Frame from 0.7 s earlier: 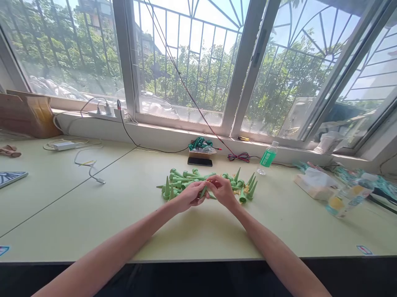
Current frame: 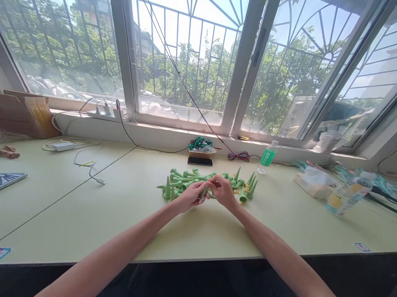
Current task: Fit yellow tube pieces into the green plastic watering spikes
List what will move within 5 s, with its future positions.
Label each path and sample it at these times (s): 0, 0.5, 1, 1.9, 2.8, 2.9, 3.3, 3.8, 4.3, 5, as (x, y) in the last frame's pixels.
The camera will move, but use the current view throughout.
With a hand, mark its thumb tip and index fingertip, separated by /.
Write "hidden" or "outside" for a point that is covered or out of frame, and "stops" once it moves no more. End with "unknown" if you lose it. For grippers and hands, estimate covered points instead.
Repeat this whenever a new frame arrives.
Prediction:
green plastic watering spike: (204, 191) (205, 190) (204, 193) (206, 193) (207, 205) (202, 203) stops
left hand: (210, 182)/(212, 189) (209, 179)/(210, 188) (210, 183)/(207, 177) (210, 183)/(207, 176) (208, 192)/(205, 195) (206, 191)/(206, 194) (207, 187)/(205, 192) (208, 188)/(204, 196) (209, 189)/(205, 197) (207, 183)/(209, 179)
right hand: (207, 183)/(211, 186) (207, 181)/(208, 184) (212, 178)/(206, 182) (216, 173)/(215, 178) (213, 190)/(215, 189) (214, 188)/(215, 189) (212, 188)/(213, 188) (213, 187)/(211, 187) (213, 188)/(212, 190) (208, 181)/(207, 182)

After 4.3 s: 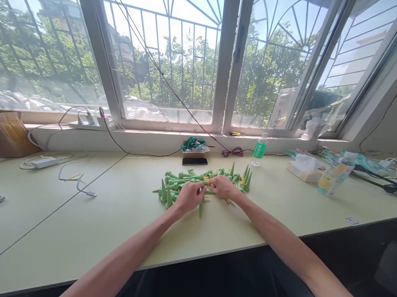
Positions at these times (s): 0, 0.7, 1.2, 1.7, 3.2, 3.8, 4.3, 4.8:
green plastic watering spike: (201, 204) (200, 203) (201, 203) (201, 203) (201, 204) (200, 198) (200, 195) (200, 194)
small yellow tube piece: (209, 186) (204, 180) (202, 181) (205, 178) stops
left hand: (206, 188)/(204, 196) (203, 182)/(205, 178) (203, 185)/(204, 185) (202, 182)/(202, 185) (204, 192)/(204, 193) (200, 185)/(203, 185) (199, 181)/(202, 181) (198, 179)/(201, 178)
right hand: (211, 187)/(210, 188) (205, 179)/(204, 181) (202, 183)/(202, 183) (207, 177)/(205, 178) (206, 176)/(206, 180) (208, 175)/(206, 178) stops

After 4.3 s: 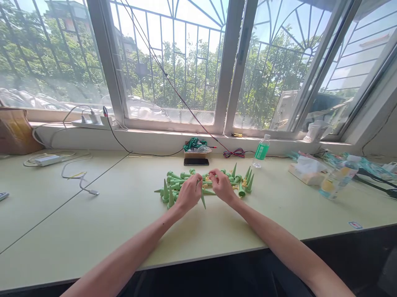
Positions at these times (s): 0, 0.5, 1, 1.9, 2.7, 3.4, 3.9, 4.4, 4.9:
small yellow tube piece: (209, 176) (208, 176) (207, 178) (207, 178) (207, 178) (205, 180) (203, 183) stops
right hand: (212, 174)/(208, 176) (210, 176)/(207, 177) (208, 177)/(206, 179) (208, 177)/(208, 182) (208, 177)/(208, 182) (206, 179)/(205, 182) (204, 182)/(204, 183) stops

